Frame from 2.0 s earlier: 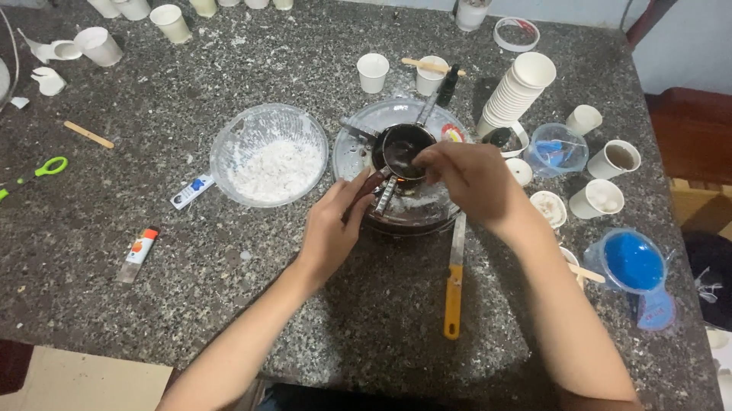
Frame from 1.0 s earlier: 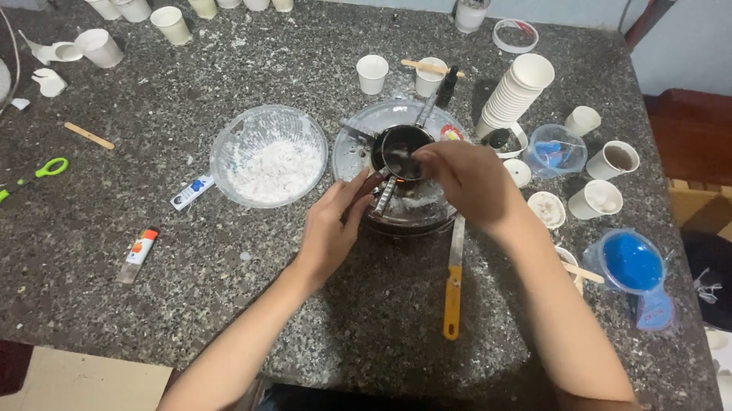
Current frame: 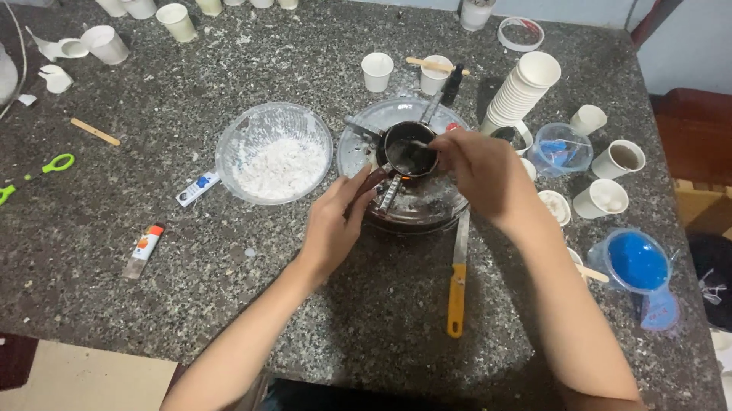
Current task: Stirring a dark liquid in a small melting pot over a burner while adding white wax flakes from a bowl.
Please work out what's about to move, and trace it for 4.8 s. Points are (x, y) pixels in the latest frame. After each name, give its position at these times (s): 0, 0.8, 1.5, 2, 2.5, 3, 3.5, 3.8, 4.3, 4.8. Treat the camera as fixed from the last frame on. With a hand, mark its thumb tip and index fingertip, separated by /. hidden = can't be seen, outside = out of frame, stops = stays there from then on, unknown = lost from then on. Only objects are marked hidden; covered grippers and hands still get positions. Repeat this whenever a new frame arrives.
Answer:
small metal spoon: (426, 146) (434, 152) (427, 146) (428, 148) (431, 154) (425, 164) (415, 160) (425, 164) (415, 157) (426, 145)
right hand: (442, 150)/(435, 158) (447, 143)/(441, 165) (445, 150)/(435, 162) (444, 145)/(438, 158) (443, 145)/(440, 160) (437, 151)/(430, 166) (432, 150)/(422, 165) (439, 149)/(435, 166) (426, 150)/(422, 162) (440, 151)/(437, 160)

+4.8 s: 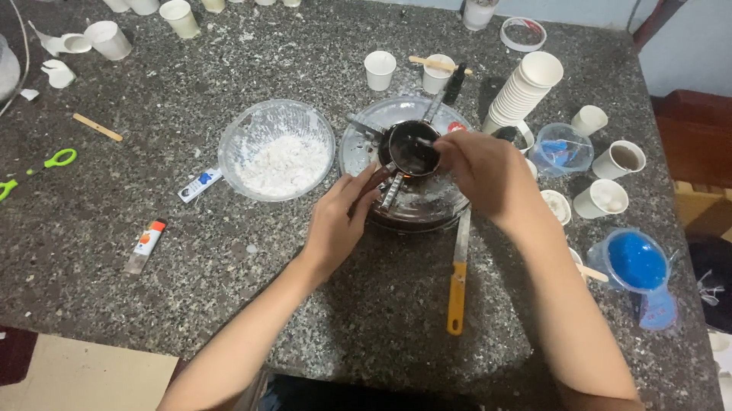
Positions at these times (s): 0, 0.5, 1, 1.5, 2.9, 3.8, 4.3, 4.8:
small metal spoon: (430, 144) (432, 157) (426, 153) (431, 150) (417, 156) (422, 145) (432, 145) (432, 157)
right hand: (444, 149)/(440, 159) (445, 151)/(446, 160) (438, 153)/(435, 158) (443, 148)/(442, 152) (428, 150)/(423, 158) (434, 150)/(429, 156) (442, 148)/(439, 151) (446, 150)/(438, 162)

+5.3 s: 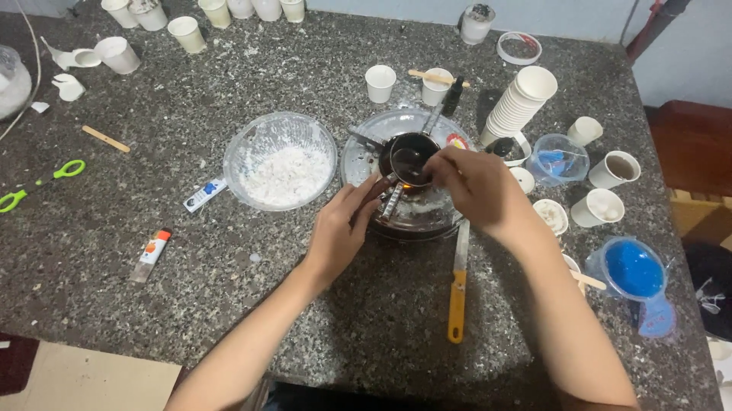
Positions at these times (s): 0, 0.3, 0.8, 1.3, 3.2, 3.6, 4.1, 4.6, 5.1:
small metal spoon: (422, 170) (430, 159) (424, 169) (413, 169) (422, 156) (422, 155) (426, 156) (423, 153) (426, 162)
right hand: (431, 162)/(425, 172) (440, 160)/(439, 166) (435, 165)/(431, 176) (426, 164)/(420, 172) (431, 163)/(427, 167) (431, 163)/(428, 167) (433, 158)/(427, 162) (439, 160)/(432, 168) (436, 160)/(433, 170)

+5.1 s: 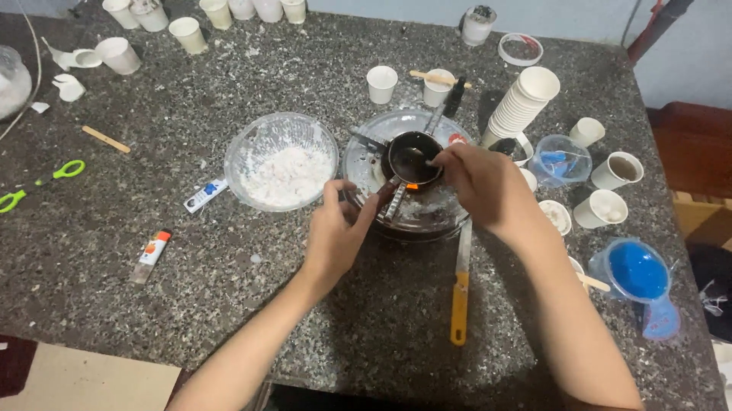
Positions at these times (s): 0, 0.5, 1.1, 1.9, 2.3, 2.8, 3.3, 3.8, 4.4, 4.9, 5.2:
small metal spoon: (429, 162) (420, 170) (431, 157) (428, 165) (421, 174) (416, 165) (428, 158) (428, 165) (420, 158) (442, 147) (443, 157)
left hand: (376, 200)/(353, 193) (380, 198)/(374, 198) (375, 195)/(373, 186) (377, 196)/(375, 183) (378, 197)/(376, 184) (379, 196)/(376, 183) (379, 197)/(376, 184) (377, 198)/(376, 186) (376, 198)/(375, 186) (377, 199)/(375, 189) (376, 201)/(363, 190)
right hand: (439, 161)/(436, 170) (431, 164)/(425, 174) (441, 159)/(437, 172) (440, 159)/(436, 174) (437, 160)/(431, 178) (430, 163)/(422, 173) (442, 161)/(435, 173) (441, 163)/(436, 175) (436, 163)/(425, 171) (464, 148)/(450, 164) (460, 145)/(449, 169)

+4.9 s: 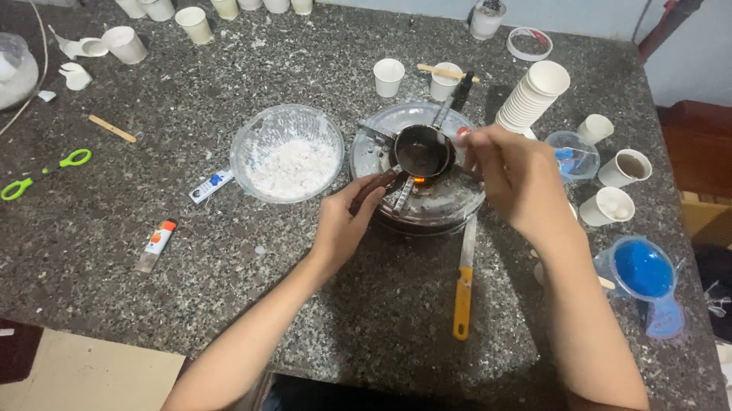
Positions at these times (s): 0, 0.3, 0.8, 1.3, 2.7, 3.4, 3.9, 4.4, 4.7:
small metal spoon: (451, 140) (451, 150) (355, 120) (332, 137) (317, 115) (455, 125) (461, 132) (336, 137) (329, 149)
left hand: (383, 192)/(381, 182) (382, 194)/(369, 183) (372, 190)/(360, 181) (235, 146)/(202, 117) (240, 154)/(221, 133) (244, 157)/(225, 134) (239, 155)/(216, 134) (235, 158)/(194, 138) (237, 159)/(182, 135)
right hand: (473, 141)/(457, 157) (469, 138)/(456, 163) (375, 76)/(362, 106) (332, 90)/(331, 127) (354, 75)/(332, 96) (503, 83)/(471, 112) (515, 109)/(481, 126) (336, 140)/(351, 141) (341, 118)/(326, 147)

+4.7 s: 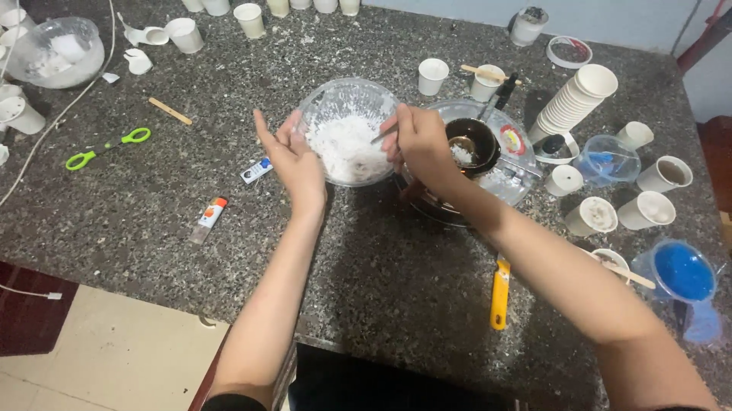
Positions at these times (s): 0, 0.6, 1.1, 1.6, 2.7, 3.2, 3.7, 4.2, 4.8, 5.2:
small metal spoon: (383, 135) (377, 120) (445, 104) (496, 126) (490, 123) (489, 141) (473, 140) (478, 134) (475, 145) (469, 161)
left hand: (296, 139)/(251, 112) (301, 143)/(251, 112) (297, 142)/(255, 123) (336, 129)/(317, 94) (431, 183)/(427, 161) stops
right hand: (399, 105)/(380, 132) (416, 91)/(388, 108) (489, 78)/(458, 93) (531, 105)/(507, 122) (498, 107)/(496, 132) (487, 123)/(495, 144) (478, 128)/(482, 145) (479, 128)/(485, 142) (488, 129)/(486, 153) (482, 188)/(477, 181)

